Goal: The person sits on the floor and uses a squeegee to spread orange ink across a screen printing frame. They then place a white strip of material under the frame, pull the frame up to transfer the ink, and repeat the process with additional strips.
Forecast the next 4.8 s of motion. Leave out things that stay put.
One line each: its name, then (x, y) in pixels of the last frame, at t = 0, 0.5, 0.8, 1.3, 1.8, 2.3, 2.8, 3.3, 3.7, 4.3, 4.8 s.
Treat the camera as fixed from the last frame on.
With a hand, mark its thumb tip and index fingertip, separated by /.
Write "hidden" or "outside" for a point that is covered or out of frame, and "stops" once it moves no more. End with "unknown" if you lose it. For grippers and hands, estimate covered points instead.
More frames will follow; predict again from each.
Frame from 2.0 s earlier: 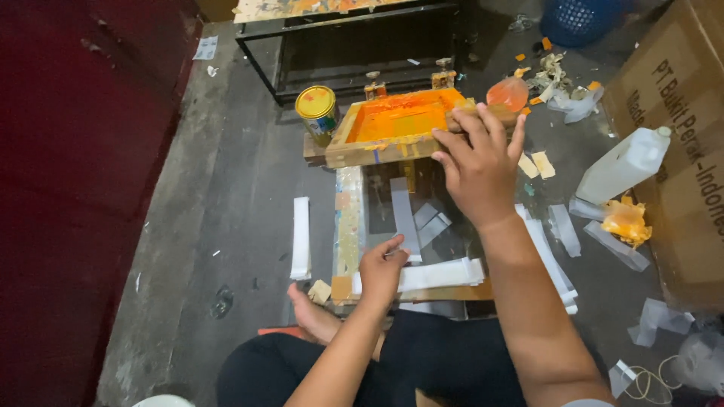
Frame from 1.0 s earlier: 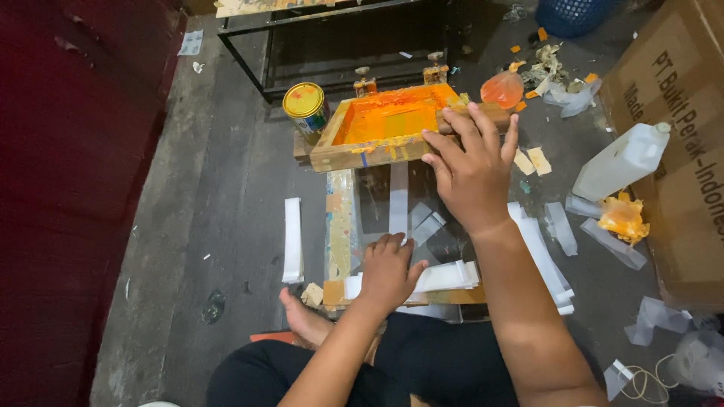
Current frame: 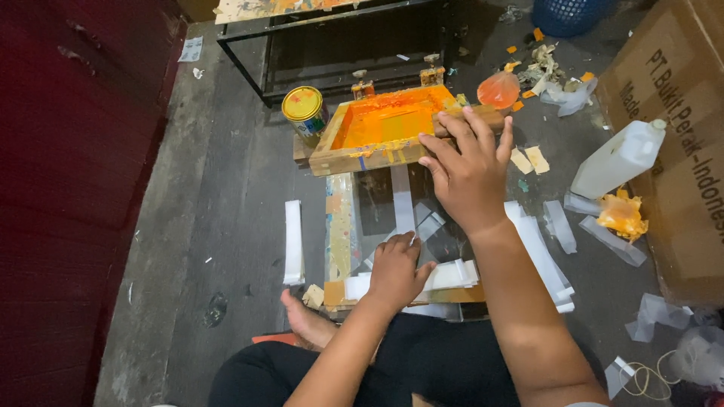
wooden screen printing frame with orange ink: (388, 125) (392, 144) (393, 165) (390, 177) (387, 177) (381, 174) (382, 174) (378, 176) stops
wooden-handled squeegee: (468, 121) (466, 148) (464, 193) (457, 220) (415, 163) (399, 164) (400, 185) (396, 181) (393, 182) (387, 184) (393, 176)
single translucent white strip: (403, 202) (398, 246) (398, 246) hidden hidden hidden hidden hidden hidden hidden hidden
left hand: (433, 263)/(418, 243) (363, 256)/(357, 234) (328, 250)/(317, 232) (353, 256)/(341, 235) (346, 248)/(339, 231) (342, 242)/(336, 228) stops
right hand: (421, 157)/(422, 141) (429, 189)/(432, 145) (430, 226)/(428, 186) (428, 247)/(428, 211) (409, 171)/(394, 161) (399, 169)/(385, 161) (402, 191)/(385, 191) (396, 200)/(383, 176) (390, 188)/(381, 187) (387, 193)/(376, 182) (389, 181)/(380, 173)

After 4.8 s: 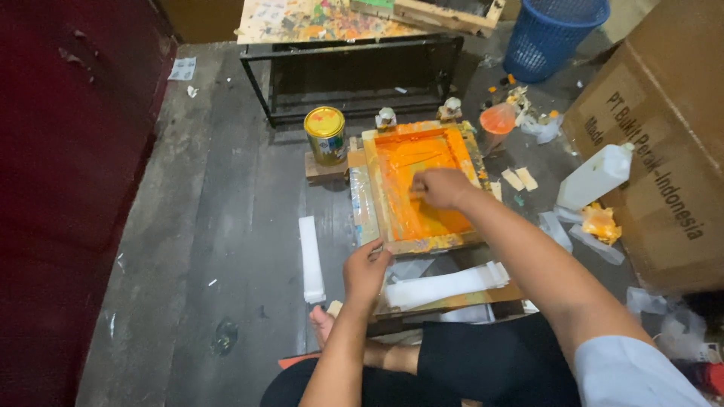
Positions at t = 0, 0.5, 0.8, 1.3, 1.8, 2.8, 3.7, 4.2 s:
wooden-handled squeegee: (431, 189) (429, 195) (442, 227) (424, 179) (441, 227) (445, 227) (444, 231) (426, 172)
right hand: (429, 193)/(416, 186) (427, 203)/(415, 193) (442, 230)/(428, 234) (419, 194)/(414, 183) (444, 236)/(429, 236) (448, 235)/(436, 238) (443, 240)/(432, 243) (411, 179)/(409, 175)

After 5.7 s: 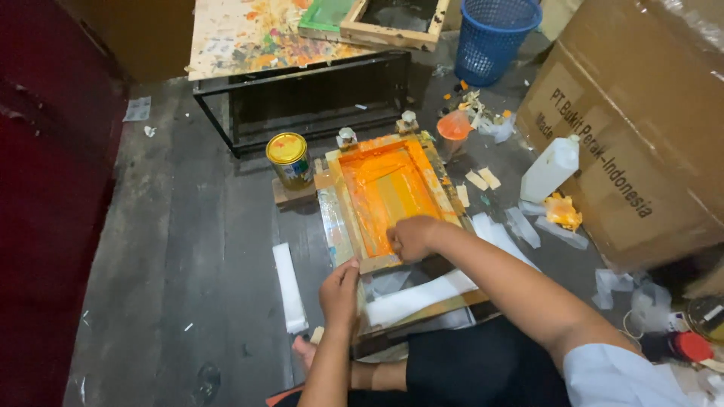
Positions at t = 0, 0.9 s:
wooden-handled squeegee: (408, 239) (398, 208)
right hand: (404, 253)/(403, 255) (389, 215)/(387, 215)

